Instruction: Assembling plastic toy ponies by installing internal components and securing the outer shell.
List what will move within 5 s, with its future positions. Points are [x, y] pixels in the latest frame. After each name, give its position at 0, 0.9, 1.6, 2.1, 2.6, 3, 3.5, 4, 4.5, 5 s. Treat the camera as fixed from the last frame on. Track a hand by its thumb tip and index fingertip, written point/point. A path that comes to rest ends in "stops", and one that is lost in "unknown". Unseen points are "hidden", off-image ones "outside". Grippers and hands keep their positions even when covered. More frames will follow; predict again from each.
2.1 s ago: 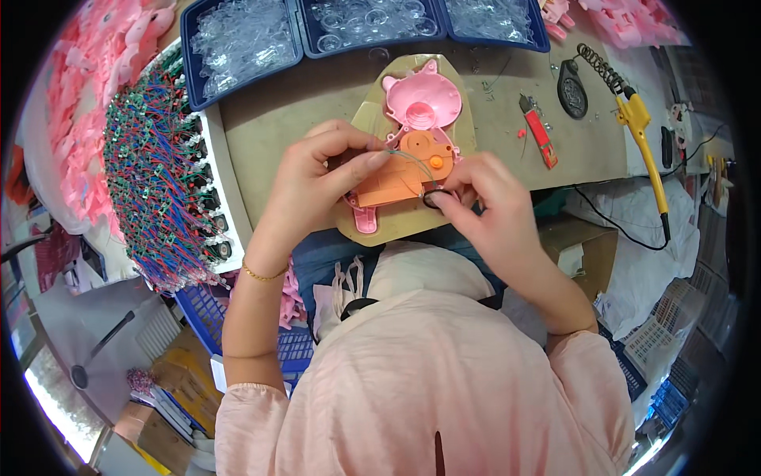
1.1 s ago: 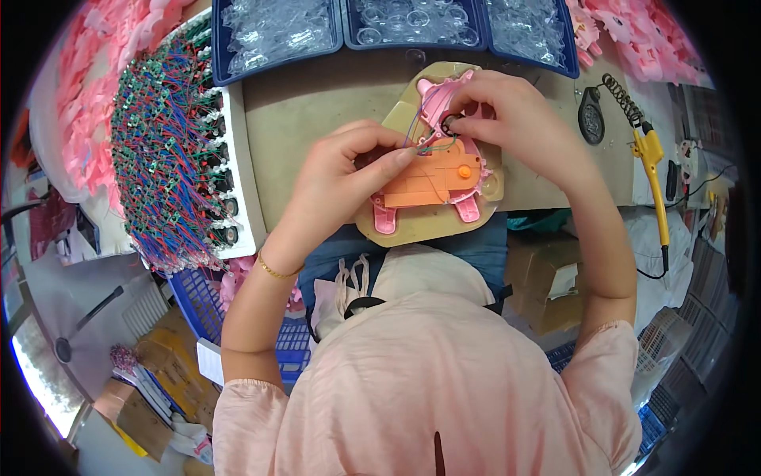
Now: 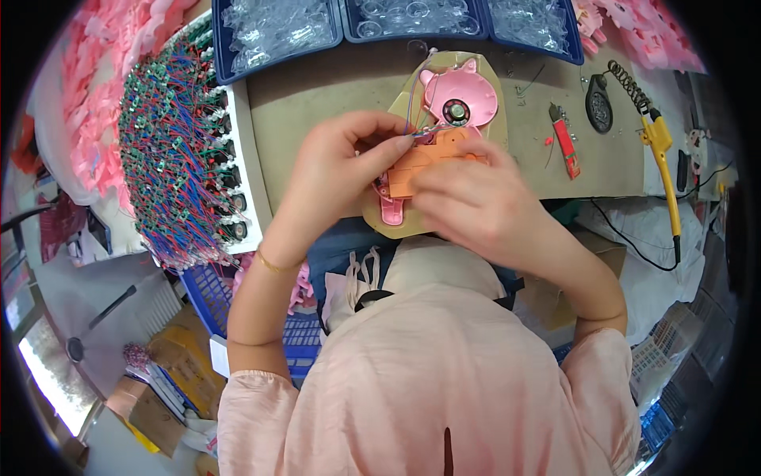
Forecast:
left hand: [406, 145]/[406, 134] [431, 197]/[435, 159] [427, 200]/[447, 174] [427, 217]/[450, 188] [429, 217]/[447, 186] [435, 213]/[447, 184] [436, 216]/[449, 189] [436, 214]/[450, 186] [431, 231]/[464, 191] [180, 17]/[162, 20]
right hand: [436, 212]/[430, 194] [518, 190]/[514, 177] [493, 223]/[497, 215] [496, 166]/[488, 156] [494, 173]/[493, 160] [496, 169]/[494, 158] [495, 174]/[494, 162] [499, 164]/[506, 154] [387, 16]/[393, 22] [387, 57]/[392, 35]

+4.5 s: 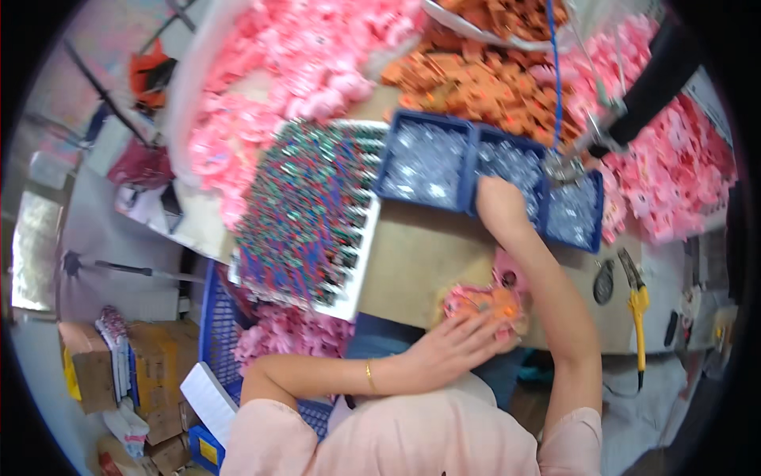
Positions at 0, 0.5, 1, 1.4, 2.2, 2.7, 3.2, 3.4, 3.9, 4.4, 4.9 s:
pink pony shell half with legs: hidden hidden hidden [407, 295] [396, 301] [421, 288] [455, 286] [467, 293] [469, 296] [471, 297] [484, 295]
clear plastic dome: hidden [497, 226] [539, 326] [515, 318] [518, 318] [518, 318] hidden hidden hidden hidden hidden
left hand: [466, 350]/[497, 328] [342, 101]/[326, 91] unknown
right hand: [485, 195]/[486, 199] [483, 232]/[491, 219] [539, 330]/[539, 312] [511, 333]/[524, 316] [429, 347]/[429, 314] [488, 352]/[481, 344] [493, 337]/[493, 330] [489, 323]/[490, 313] [480, 320]/[489, 312] [479, 323]/[488, 316] [515, 298]/[526, 284]

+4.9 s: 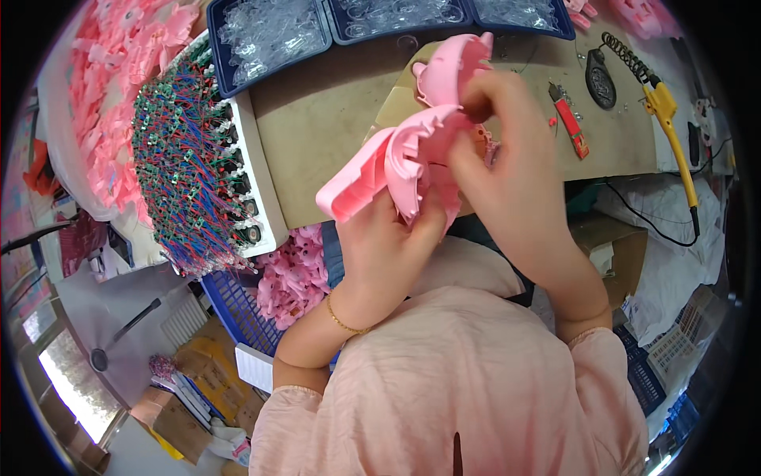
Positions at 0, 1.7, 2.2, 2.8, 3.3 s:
pink pony shell half with legs: [416, 143] [430, 131] [433, 150] [428, 145] [456, 132]
left hand: [435, 198]/[422, 166] [439, 212]/[449, 173] [378, 209]/[373, 181] [388, 187]/[375, 148] [433, 194]/[463, 124]
right hand: [469, 128]/[474, 99] [468, 158]/[396, 88] [474, 171]/[411, 128] [477, 175]/[413, 122] [494, 196]/[484, 215]

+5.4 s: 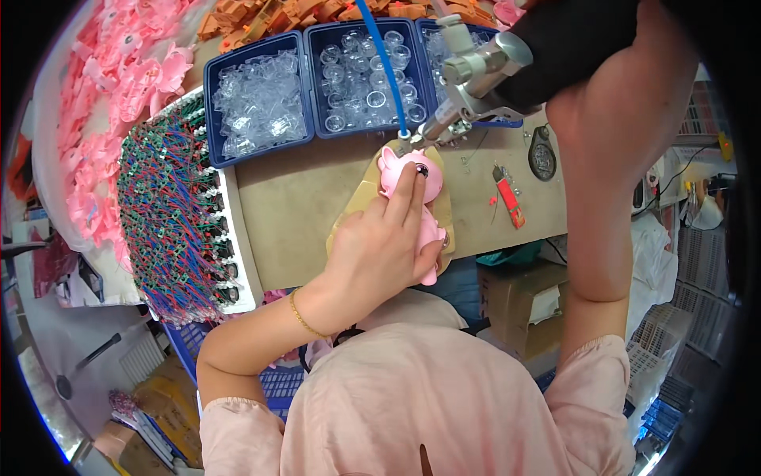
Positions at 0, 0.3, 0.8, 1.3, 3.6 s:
pink pony shell half with legs: [419, 214] [420, 214] [418, 212] [416, 215] [395, 222]
hanging black power screwdriver: [541, 59] [540, 59] [493, 66] [617, 154] [573, 38]
left hand: [432, 240]/[414, 181] [431, 238]/[416, 180] [425, 236]/[412, 181] [404, 222]/[412, 178] [253, 60]/[247, 59]

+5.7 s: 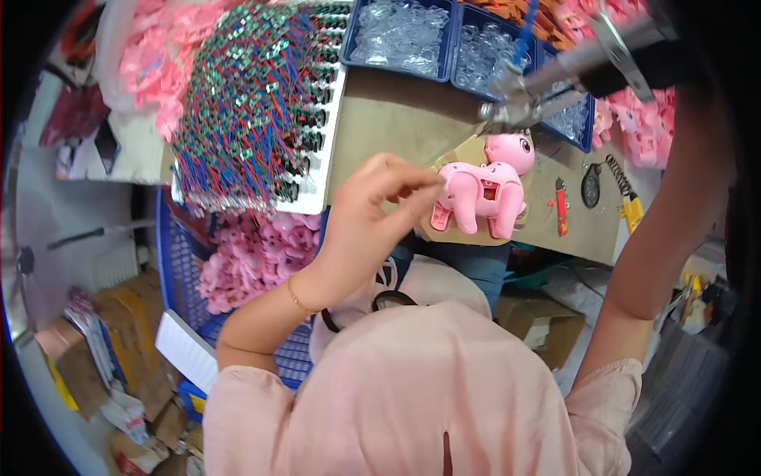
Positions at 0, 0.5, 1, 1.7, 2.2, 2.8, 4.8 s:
pink pony shell half: [442, 212] [442, 212] hidden hidden [430, 240] hidden hidden
pink pony shell half with legs: [485, 184] [491, 182] [485, 179] [496, 181] [470, 188] [432, 203] [259, 268]
clear plastic dome: hidden hidden hidden [517, 211] [448, 140] [395, 181] hidden
small clear plastic insert: hidden hidden hidden hidden [565, 99] [453, 240] hidden
hanging black power screwdriver: [618, 59] hidden hidden [533, 27] stops
left hand: [428, 198]/[432, 180] [478, 206]/[483, 162] [456, 207]/[470, 171] [474, 213]/[502, 170] [454, 190]/[459, 184] [432, 255]/[428, 220] [233, 240]/[277, 239]

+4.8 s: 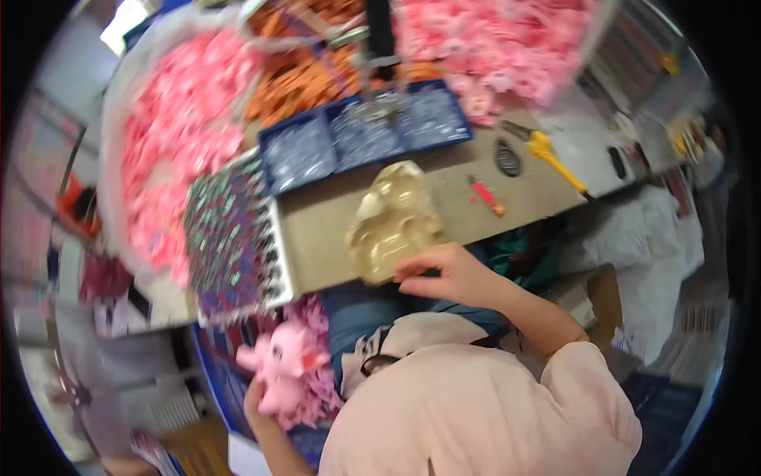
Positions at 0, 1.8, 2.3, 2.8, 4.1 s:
left hand: [256, 344]/[292, 337] [185, 32]/outside [262, 122]/[261, 119] [298, 84]/[294, 82] [340, 230]/[367, 225]
right hand: [409, 289]/[400, 266] [462, 48]/[465, 32] [477, 4]/outside [488, 30]/[481, 19] [412, 241]/[395, 206]

